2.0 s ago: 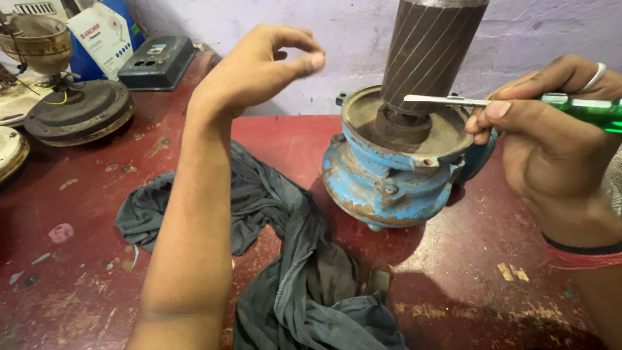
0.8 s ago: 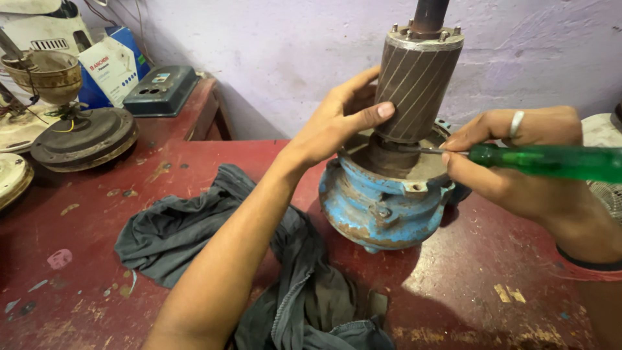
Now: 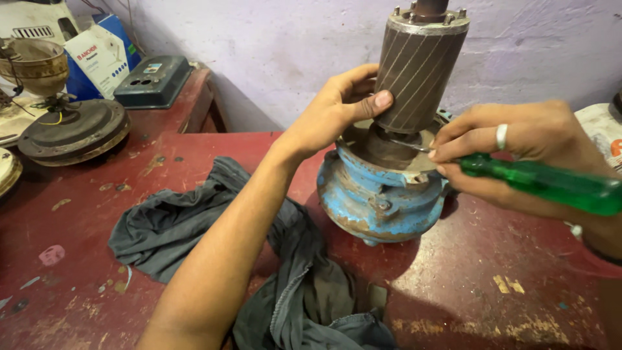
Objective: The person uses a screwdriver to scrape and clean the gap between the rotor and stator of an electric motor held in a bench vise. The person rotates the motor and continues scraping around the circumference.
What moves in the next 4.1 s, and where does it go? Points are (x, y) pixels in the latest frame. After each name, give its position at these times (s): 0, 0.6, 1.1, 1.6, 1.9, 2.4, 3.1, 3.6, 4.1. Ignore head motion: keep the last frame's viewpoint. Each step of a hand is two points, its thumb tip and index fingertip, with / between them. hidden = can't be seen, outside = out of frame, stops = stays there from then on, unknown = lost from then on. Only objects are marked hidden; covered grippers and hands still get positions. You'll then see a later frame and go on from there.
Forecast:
green-handled screwdriver: (496, 169) (515, 142) (487, 148) (499, 141) (492, 141) (516, 141) (478, 158) (507, 152) (462, 166)
left hand: (389, 97)/(398, 70) (389, 98)/(398, 70) (388, 97)/(397, 71) (387, 97)/(397, 71) (388, 96)/(398, 71) (389, 96)/(398, 73) (368, 89)/(380, 67) (347, 100)/(378, 99) (351, 106)/(384, 106)
right hand: (448, 169)/(441, 158) (460, 154)/(458, 147) (455, 160)/(450, 150) (463, 158)/(457, 150) (464, 160)/(455, 149) (462, 161)/(456, 153) (448, 171)/(443, 158) (469, 153)/(466, 143) (445, 157)/(445, 158)

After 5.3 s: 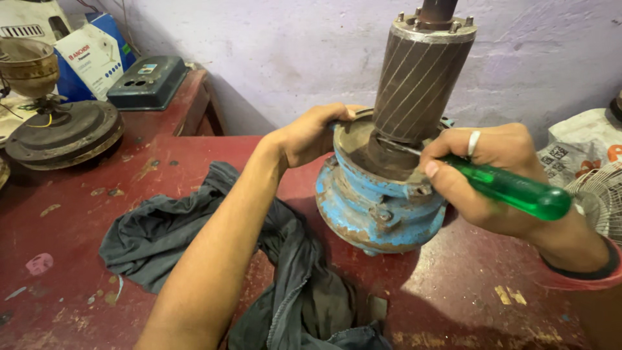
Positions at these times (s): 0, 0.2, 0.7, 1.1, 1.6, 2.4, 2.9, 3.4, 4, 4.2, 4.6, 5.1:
green-handled screwdriver: (468, 172) (487, 170) (480, 180) (469, 174) (484, 185) (499, 174) (489, 178) (478, 165) (510, 150) (494, 159) (506, 177) (518, 151)
right hand: (438, 168)/(431, 169) (438, 159)/(432, 166) (433, 169)/(428, 173) (431, 169)/(426, 176) (432, 170)/(429, 181) (463, 182)/(445, 163) (452, 185)/(433, 161) (458, 178)/(445, 154) (478, 171)/(463, 150) (464, 177)/(452, 151) (464, 188)/(444, 161) (470, 167)/(460, 152)

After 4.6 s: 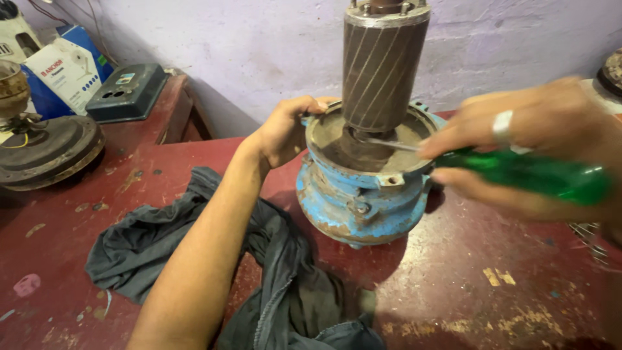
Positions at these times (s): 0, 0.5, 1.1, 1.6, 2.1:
green-handled screwdriver: (476, 161) (490, 133) (466, 142) (518, 72) hidden
left hand: (320, 107)/(350, 105) (321, 106)/(351, 105) (321, 104)/(351, 102) (321, 110)/(353, 88) (334, 105)/(356, 92)
right hand: (437, 175)/(415, 149) (444, 152)/(433, 138) (434, 159)/(427, 146) (437, 87)/(437, 82) outside

